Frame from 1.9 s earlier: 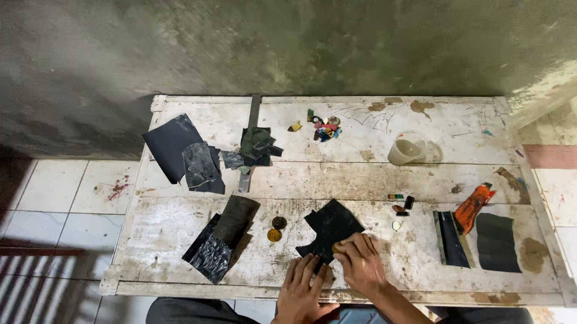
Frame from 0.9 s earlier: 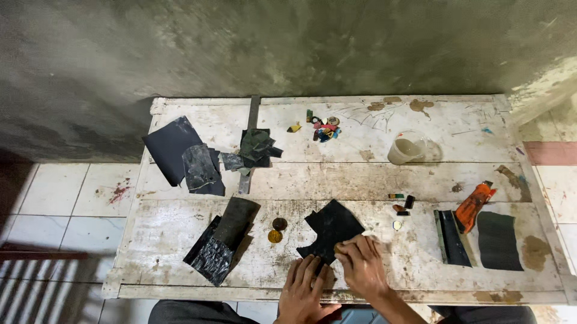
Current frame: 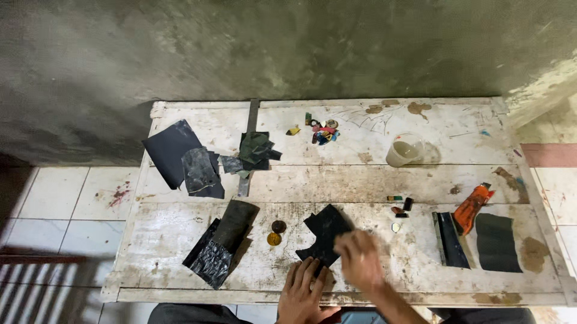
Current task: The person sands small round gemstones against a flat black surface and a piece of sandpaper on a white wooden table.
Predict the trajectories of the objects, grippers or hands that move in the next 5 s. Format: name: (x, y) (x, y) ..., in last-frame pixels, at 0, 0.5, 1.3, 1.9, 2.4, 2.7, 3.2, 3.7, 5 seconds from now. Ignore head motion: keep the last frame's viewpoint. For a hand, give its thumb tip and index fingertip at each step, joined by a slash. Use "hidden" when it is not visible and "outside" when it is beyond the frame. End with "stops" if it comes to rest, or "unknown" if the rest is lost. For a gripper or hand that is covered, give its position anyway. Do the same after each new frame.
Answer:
right hand: (339, 240)/(339, 240) (343, 245)/(341, 242) (348, 227)/(349, 227) (350, 229)/(351, 231) (347, 233)/(347, 233) (344, 238)/(348, 246) (354, 226)/(349, 230) (349, 227)/(347, 229) (337, 223)/(337, 222)

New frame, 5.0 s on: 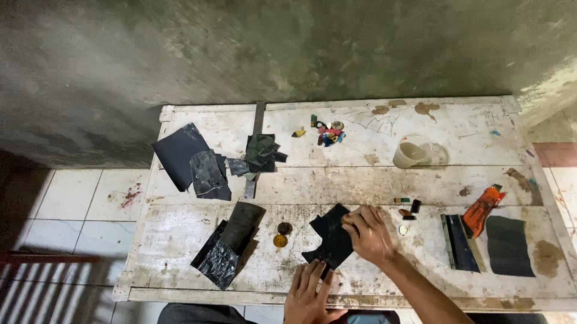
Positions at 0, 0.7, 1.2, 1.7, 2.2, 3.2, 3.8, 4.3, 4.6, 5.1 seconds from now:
left hand: (350, 308)/(332, 270) (348, 306)/(330, 269) (350, 309)/(332, 268) (350, 309)/(331, 269) (350, 305)/(331, 269) (349, 306)/(330, 270) (349, 307)/(331, 269) (349, 306)/(330, 269) (350, 306)/(331, 270) (342, 275)/(335, 260)
right hand: (343, 225)/(343, 224) (337, 245)/(341, 244) (337, 233)/(337, 234) (338, 235)/(338, 236) (340, 237)/(341, 235) (340, 244)/(341, 245) (341, 240)/(343, 242) (342, 243)/(342, 244) (338, 209)/(342, 211) (350, 263)/(352, 255)

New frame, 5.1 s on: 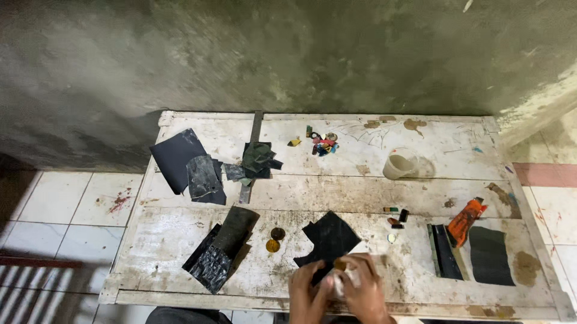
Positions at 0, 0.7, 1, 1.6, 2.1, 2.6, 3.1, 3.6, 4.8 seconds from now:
round amber gemstone: (340, 264) (318, 261) (321, 261) (357, 265) (363, 267) (369, 275) (367, 272) (367, 276) (374, 279)
notched black sandpaper piece with green backing: (329, 240) (328, 240) (335, 249) (366, 269) (387, 270) (382, 274) (375, 287) (379, 274) (383, 286)
left hand: (331, 278)/(325, 264) (318, 259)/(320, 256) (320, 255)/(321, 254) (361, 263)/(361, 260) (363, 269)/(363, 257) (369, 277)/(366, 264) (366, 271)/(366, 263) (366, 274)/(365, 261) (372, 277)/(370, 265)
right hand: (340, 268)/(341, 260) (352, 237)/(356, 234) (353, 248)/(356, 249) (368, 275)/(367, 244) (386, 274)/(388, 286) (384, 277)/(376, 261) (382, 295)/(371, 267) (381, 279)/(374, 258) (381, 300)/(386, 298)

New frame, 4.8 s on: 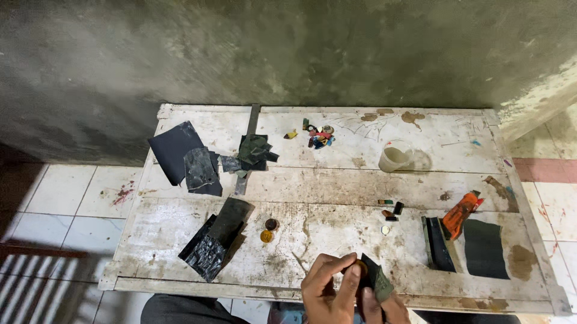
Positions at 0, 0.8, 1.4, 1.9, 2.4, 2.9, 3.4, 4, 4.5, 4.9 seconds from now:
round amber gemstone: (358, 267) (365, 273) (343, 261) (342, 265) (309, 248) (307, 248) (304, 248) (289, 251) (313, 263) (318, 270)
notched black sandpaper piece with green backing: (372, 276) (381, 277) (370, 268) (369, 268) (350, 262) (345, 269) (337, 273) (334, 282) (339, 272) (339, 257)
left hand: (356, 265)/(356, 253) (365, 269)/(365, 258) (345, 260)/(344, 250) (339, 267)/(339, 257) (305, 246)/(303, 237) (303, 244)/(303, 236) (300, 246)/(298, 238) (285, 250)/(284, 240) (313, 260)/(313, 252) (319, 270)/(317, 252)
right hand: (369, 290)/(375, 287) (390, 272)/(394, 262) (382, 273)/(400, 254) (381, 276)/(400, 254) (373, 275)/(388, 250) (353, 286)/(357, 279) (346, 286)/(342, 270) (352, 279)/(344, 276) (350, 271)/(357, 244) (357, 267)/(366, 246)

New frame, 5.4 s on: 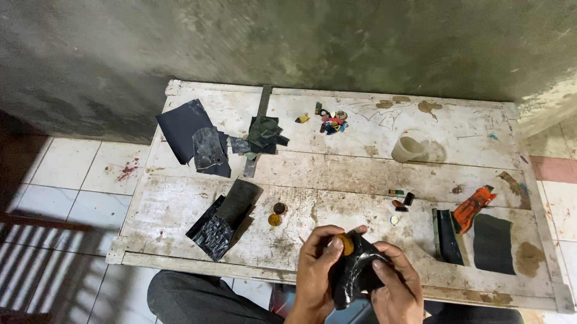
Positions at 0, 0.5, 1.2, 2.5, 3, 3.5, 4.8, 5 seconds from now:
round amber gemstone: (344, 245) (347, 251) hidden (364, 253) (366, 251) (365, 250) hidden hidden
notched black sandpaper piece with green backing: (358, 266) (349, 270) (360, 260) (381, 264) (371, 267) (379, 272) stops
left hand: (345, 242)/(344, 234) (348, 250)/(350, 241) (344, 244)/(350, 236) (369, 256)/(368, 243) (368, 256)/(364, 249) (368, 254)/(362, 243) (374, 254)/(369, 251) (376, 256)/(370, 253)
right hand: (378, 263)/(371, 247) (368, 266)/(369, 258) (376, 256)/(377, 246) (375, 260)/(374, 243) (378, 269)/(371, 244) (380, 267)/(377, 258) (394, 264)/(398, 265) (392, 270)/(394, 268)

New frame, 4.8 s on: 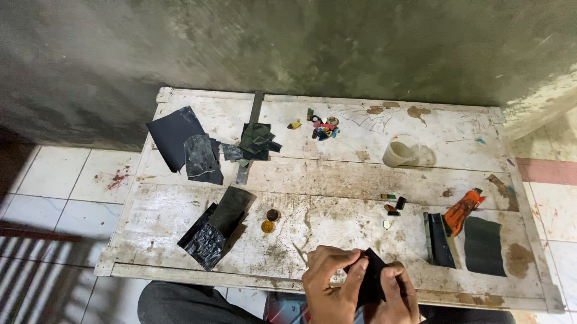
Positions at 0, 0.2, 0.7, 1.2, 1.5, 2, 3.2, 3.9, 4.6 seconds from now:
round amber gemstone: hidden hidden (367, 266) (366, 265) (354, 261) (354, 265) (349, 258) (346, 258) (357, 265)
notched black sandpaper piece with green backing: (371, 276) (372, 279) (382, 282) (384, 279) (376, 285) (373, 276) (371, 283) (373, 280) (378, 276)
left hand: (366, 260)/(361, 256) (368, 262)/(362, 258) (367, 263)/(364, 261) (362, 262)/(363, 263) (352, 255)/(352, 258) (351, 254)/(351, 253) (349, 250)/(340, 247) (352, 259)/(342, 247) (355, 260)/(349, 257)
right hand: (387, 269)/(390, 269) (384, 275)/(386, 273) (389, 262)/(387, 256) (383, 269)/(382, 259) (373, 270)/(369, 261) (373, 261)/(365, 253) (365, 272)/(359, 262) (367, 267)/(364, 257) (371, 267)/(367, 258)

